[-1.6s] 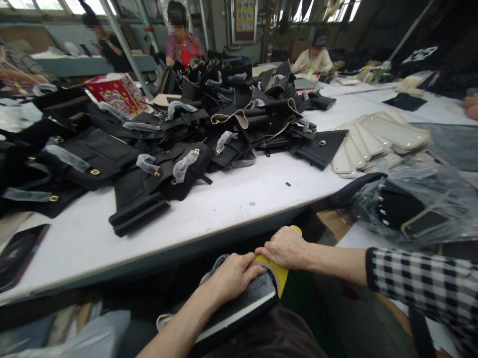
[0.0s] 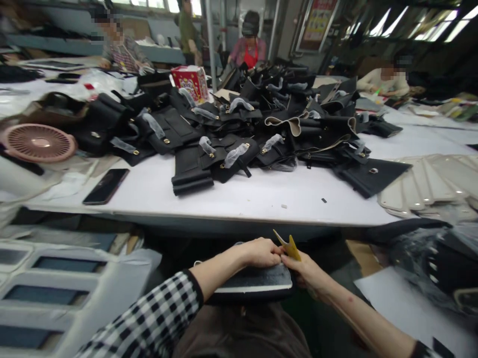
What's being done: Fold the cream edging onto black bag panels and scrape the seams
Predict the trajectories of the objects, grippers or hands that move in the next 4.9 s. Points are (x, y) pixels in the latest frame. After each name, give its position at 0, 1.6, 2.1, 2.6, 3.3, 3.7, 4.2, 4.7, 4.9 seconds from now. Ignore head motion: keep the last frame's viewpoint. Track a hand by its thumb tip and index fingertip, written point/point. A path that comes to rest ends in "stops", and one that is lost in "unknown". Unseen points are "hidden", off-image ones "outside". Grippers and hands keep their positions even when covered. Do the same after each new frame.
yellow scraper with taped handle: (293, 255) (194, 246) (194, 246) (200, 247) (205, 251) (215, 261) (219, 261) (221, 257) (220, 255)
right hand: (279, 256)/(276, 251) (166, 269)/(188, 252) (169, 272)/(191, 256) (172, 267)/(194, 254) (175, 262)/(197, 255) (186, 260)/(207, 262) (193, 257)/(213, 263) (201, 241)/(219, 255) (198, 243)/(213, 249)

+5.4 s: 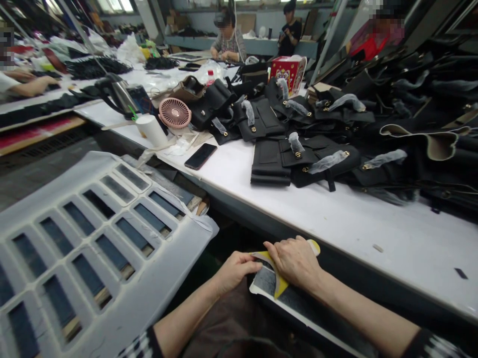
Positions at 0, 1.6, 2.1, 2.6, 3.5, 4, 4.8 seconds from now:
yellow scraper with taped handle: (288, 266) (244, 322) (243, 310) (242, 311) (258, 321) (268, 328) (403, 261)
black handbag with cream edging: (312, 308) (310, 305) (310, 305) (310, 305) (320, 314) (322, 314) (316, 315)
right hand: (268, 244)/(278, 259) (245, 292)/(227, 306) (248, 282)/(228, 294) (249, 284)/(228, 292) (262, 291)/(237, 303) (278, 307)/(248, 319) (404, 266)/(392, 260)

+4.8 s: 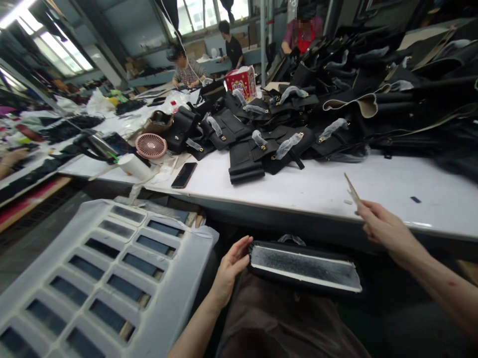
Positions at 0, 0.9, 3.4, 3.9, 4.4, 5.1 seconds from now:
yellow scraper with taped handle: (360, 203) (363, 194) stops
black handbag with cream edging: (304, 268) (303, 269) (301, 257) stops
black base panel with four studs: hidden hidden hidden hidden (331, 311) (304, 269)
left hand: (250, 254)/(250, 236) (266, 244)/(269, 241) (230, 246)/(235, 246) (223, 246)/(229, 244) (230, 278)/(241, 262) (258, 253)/(252, 265)
right hand: (358, 206)/(354, 205) (348, 245)/(334, 248) unknown

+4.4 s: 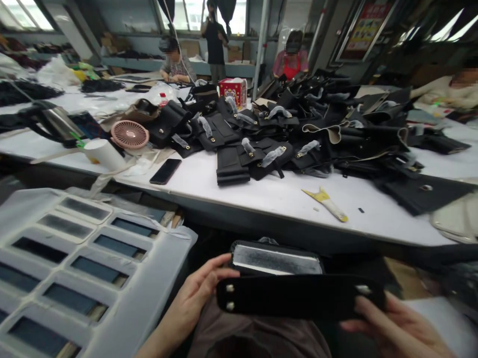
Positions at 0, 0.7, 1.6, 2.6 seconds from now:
black base panel with four studs: (300, 296) (280, 264) (280, 260) (276, 258)
left hand: (218, 270)/(226, 258) (242, 249)/(235, 262) (239, 242)/(230, 254) (240, 243)/(229, 256)
right hand: (347, 303)/(339, 291) (326, 262)/(325, 273) (318, 258)/(323, 273) (321, 256)/(327, 273)

